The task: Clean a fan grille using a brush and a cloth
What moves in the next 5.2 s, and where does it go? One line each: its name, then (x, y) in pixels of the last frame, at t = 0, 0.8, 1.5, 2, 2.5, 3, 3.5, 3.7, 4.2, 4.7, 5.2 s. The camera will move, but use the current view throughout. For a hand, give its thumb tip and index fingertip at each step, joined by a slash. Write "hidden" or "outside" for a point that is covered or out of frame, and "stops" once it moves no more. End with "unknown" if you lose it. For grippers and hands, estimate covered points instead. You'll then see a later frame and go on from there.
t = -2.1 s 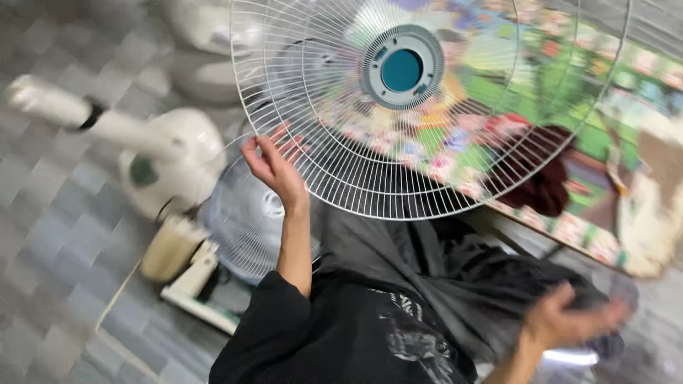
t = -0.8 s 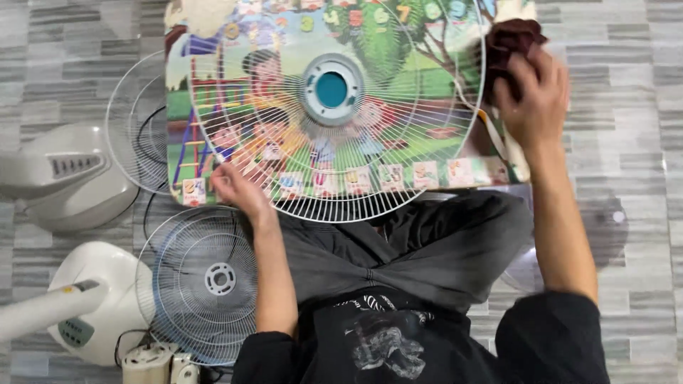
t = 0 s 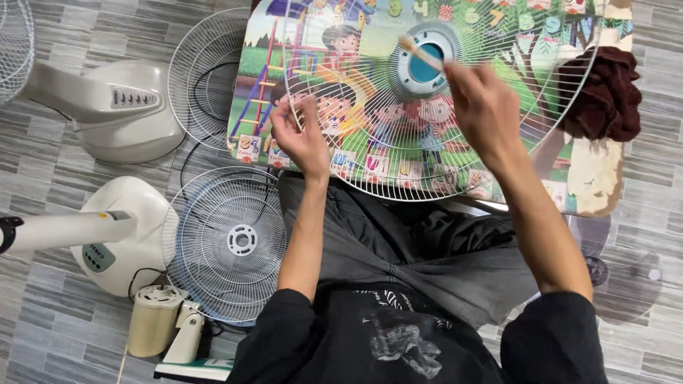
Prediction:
white wire fan grille with teal hub: (426, 62) (430, 52) (422, 49) (425, 48) (424, 51) (428, 52) (431, 54) (433, 54) (433, 52) (431, 56) (439, 49)
orange and white toothbrush: (425, 55) (360, 78) (359, 93) (350, 78) (370, 73) (355, 106) (428, 137) (421, 145) (506, 79) (457, 62) (442, 85)
left hand: (310, 100)/(295, 99) (301, 92)/(296, 76) (299, 91)/(291, 77) (300, 93)/(290, 80) (298, 94)/(292, 80) (301, 97)/(293, 84) (299, 96)/(291, 83) (296, 100)/(288, 85) (300, 98)/(294, 81) (296, 100)/(290, 88) (299, 106)/(289, 91)
right hand: (450, 74)/(443, 65) (382, 106)/(374, 96) (382, 114)/(375, 104) (376, 100)/(361, 86) (377, 82)/(362, 75) (386, 133)/(369, 120) (443, 171)/(442, 156) (445, 166)/(433, 156) (510, 111)/(510, 98) (457, 100)/(454, 84) (439, 125)/(435, 105)

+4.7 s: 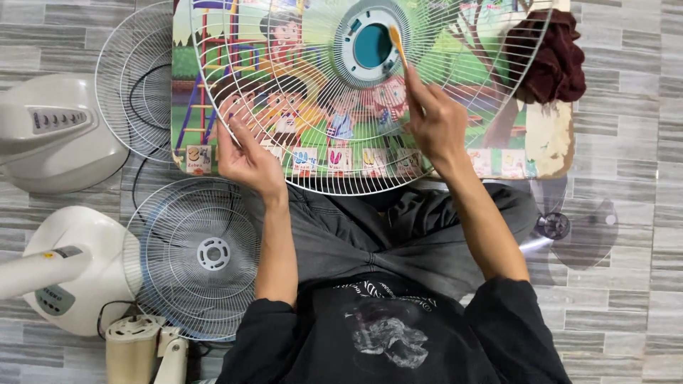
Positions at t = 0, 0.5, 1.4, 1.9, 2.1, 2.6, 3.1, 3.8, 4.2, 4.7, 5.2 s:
white wire fan grille with teal hub: (371, 46) (378, 38) (378, 40) (384, 40) (387, 40) (388, 41) (383, 45) (382, 44) (380, 46) (376, 48) (387, 45)
orange and white toothbrush: (400, 49) (387, 78) (361, 84) (366, 52) (376, 34) (363, 59) (370, 29) (347, 83) (404, 95) (393, 110) (411, 2)
left hand: (232, 114)/(223, 101) (237, 121)/(222, 106) (237, 127)/(224, 113) (241, 129)/(225, 117) (245, 130)/(230, 118) (243, 134)/(229, 121) (239, 140)/(226, 127) (235, 136)/(222, 123) (236, 134)/(220, 123) (233, 136)/(218, 121) (245, 133)/(233, 115)
right hand: (408, 86)/(403, 70) (392, 117)/(385, 97) (371, 122)/(366, 104) (370, 95)/(369, 69) (374, 85)/(376, 57) (365, 105)/(365, 80) (380, 72)/(376, 46) (361, 119)/(355, 97) (412, 126)/(408, 109) (389, 146)/(390, 126) (407, 54)/(412, 25)

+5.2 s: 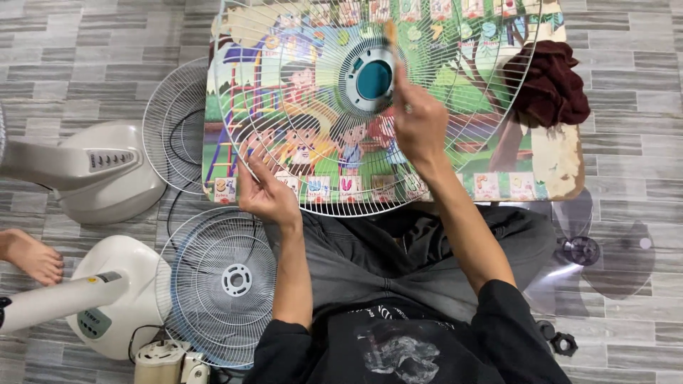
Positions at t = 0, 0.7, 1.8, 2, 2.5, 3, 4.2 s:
orange and white toothbrush: (393, 45) (428, 67) (358, 56) (353, 8) (297, 84) (370, 168) (442, 122)
right hand: (394, 87)/(395, 63) (434, 98)/(430, 80) (357, 80)/(352, 53) (357, 57)/(353, 26) (317, 119)/(304, 101) (407, 172)/(384, 166) (478, 132)/(460, 123)

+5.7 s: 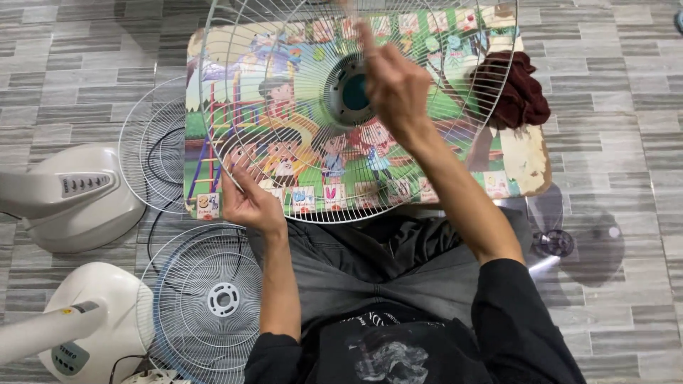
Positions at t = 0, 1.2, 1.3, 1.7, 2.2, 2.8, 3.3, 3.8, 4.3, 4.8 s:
white wire fan grille with teal hub: (357, 91) (352, 96) (355, 97) (353, 101) (355, 101) (343, 104) (344, 100) (346, 103) (346, 100) (349, 96)
orange and white toothbrush: (350, 13) (439, 65) (453, 45) (466, 78) (397, 204) (283, 186) (321, 205) (329, 201) (278, 180) (274, 80)
right hand: (368, 47)/(363, 20) (442, 100)/(442, 80) (458, 78)/(457, 58) (479, 104)/(475, 89) (418, 233)/(407, 220) (304, 208)/(293, 195) (350, 224)/(333, 216) (358, 219)/(344, 206) (308, 196)/(290, 186) (279, 101)/(261, 80)

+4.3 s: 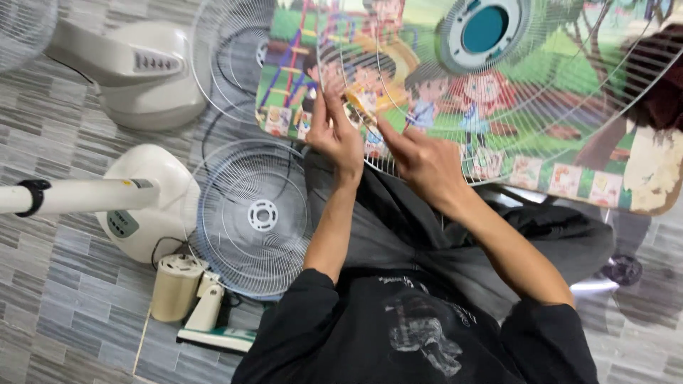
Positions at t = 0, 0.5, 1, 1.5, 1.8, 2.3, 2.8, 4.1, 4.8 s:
white wire fan grille with teal hub: (483, 29) (491, 24) (507, 24) (503, 27) (499, 25) (481, 25) (489, 23) (502, 18) (502, 10)
orange and white toothbrush: (363, 111) outside outside outside outside outside (501, 172) (595, 157) (540, 172)
left hand: (333, 93)/(325, 79) (334, 93)/(325, 79) (339, 92)/(328, 72) (337, 84)/(334, 67) (334, 81)/(331, 63) (327, 81)/(326, 64) (326, 79)/(318, 64) (324, 69)/(313, 49) (324, 71)/(315, 52)
right hand: (391, 138)/(375, 121) (402, 9)/outside outside outside outside (673, 32)/(670, 13) (522, 203)/(507, 183) (608, 194)/(598, 175) (560, 207)/(553, 187)

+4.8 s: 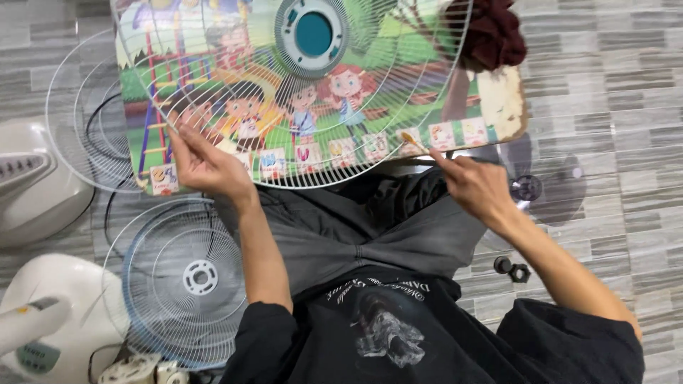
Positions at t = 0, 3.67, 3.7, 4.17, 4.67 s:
white wire fan grille with teal hub: (313, 33) (339, 35) (338, 36) (333, 47) (331, 37)
orange and white toothbrush: (418, 145) outside outside (466, 102) (514, 98)
left hand: (183, 131)/(167, 118) (193, 109)/(192, 99) (192, 109)/(195, 99) (192, 126)/(177, 116) (203, 134)/(189, 125)
right hand: (446, 166)/(433, 153) outside outside (486, 121)/(484, 119) (462, 118)/(475, 111)

